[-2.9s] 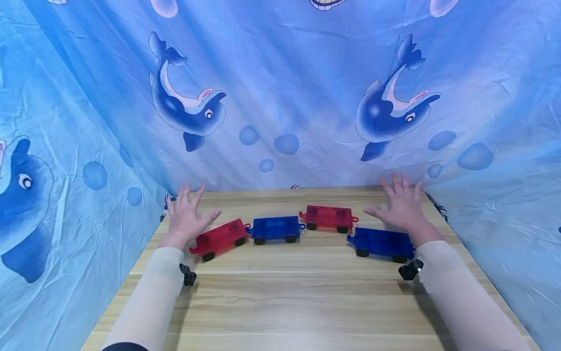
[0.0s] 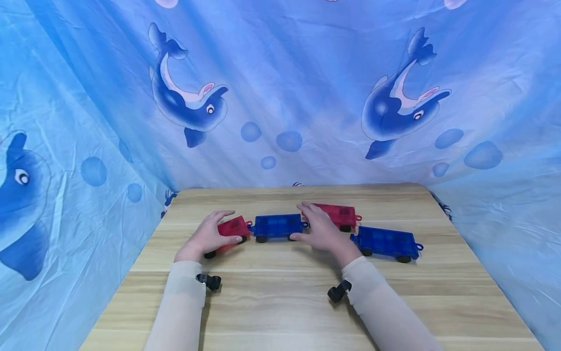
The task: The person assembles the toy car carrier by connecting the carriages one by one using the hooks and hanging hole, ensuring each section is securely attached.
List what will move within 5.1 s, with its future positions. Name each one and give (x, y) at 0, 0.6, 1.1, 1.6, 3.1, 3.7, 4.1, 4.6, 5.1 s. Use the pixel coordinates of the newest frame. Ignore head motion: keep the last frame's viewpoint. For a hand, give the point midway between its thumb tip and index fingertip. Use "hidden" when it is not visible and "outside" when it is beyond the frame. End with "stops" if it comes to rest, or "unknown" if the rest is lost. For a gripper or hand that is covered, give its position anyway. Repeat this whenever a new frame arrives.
red toy train carriage: (228, 233) (224, 233) (223, 234) (224, 234) hidden (226, 234) (223, 236) (220, 237) (215, 238)
right hand: (289, 221) (282, 228) (283, 230) (284, 233) (285, 233) (285, 233) (282, 235) (278, 237) (281, 232)

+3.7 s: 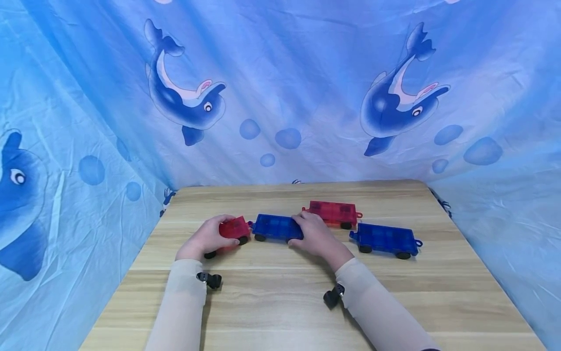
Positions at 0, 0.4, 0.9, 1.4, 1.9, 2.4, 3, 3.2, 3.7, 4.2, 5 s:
red toy train carriage: (225, 233) (222, 234) (219, 236) (214, 237) stops
red toy train carriage: (333, 214) (333, 214) (333, 214) (333, 214) (333, 214) (333, 214) (328, 213) (328, 213) (327, 216) (327, 218) (325, 224)
left hand: (230, 231) (225, 234) (220, 236) (223, 228) (246, 217) (273, 216) (284, 229) (284, 231) (284, 234) (283, 231) (282, 227)
right hand: (284, 231) (281, 233) (278, 235) (281, 231) (300, 216) (310, 212) (317, 215) (318, 216) (318, 218) (318, 219) (316, 226)

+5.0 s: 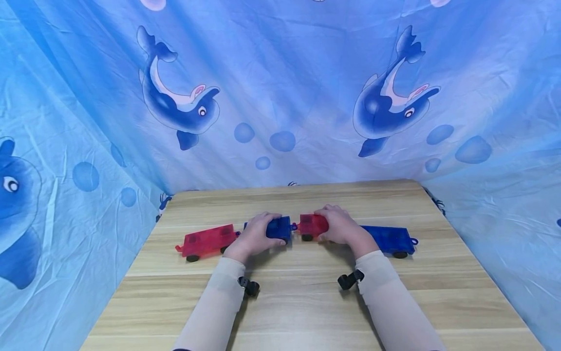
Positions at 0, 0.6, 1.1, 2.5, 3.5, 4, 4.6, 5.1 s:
red toy train carriage: (209, 241) (209, 241) (208, 242) (200, 244) (189, 246) stops
blue toy train carriage: (272, 229) (271, 229) (271, 229) (264, 230) (255, 231) (248, 232) stops
red toy train carriage: (321, 225) (320, 228) (321, 228) (313, 229) (303, 230) (307, 230) stops
left hand: (278, 229) (278, 229) (277, 229) (270, 232) (259, 233) (269, 222) (293, 224) (309, 226)
right hand: (312, 228) (312, 230) (312, 230) (304, 231) (295, 231) (324, 225) (360, 232) (370, 239)

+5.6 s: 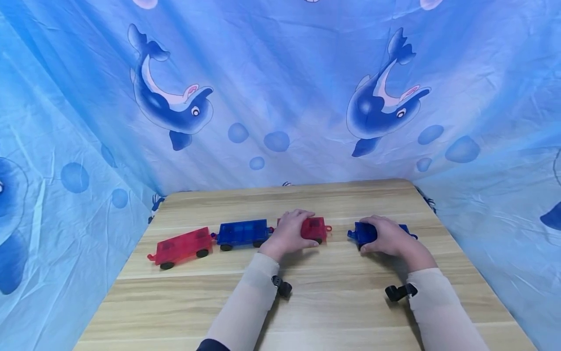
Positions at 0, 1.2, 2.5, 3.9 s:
blue toy train carriage: (378, 235) (364, 229) (356, 229) (355, 229)
right hand: (357, 236) (344, 230) (335, 229) (334, 229)

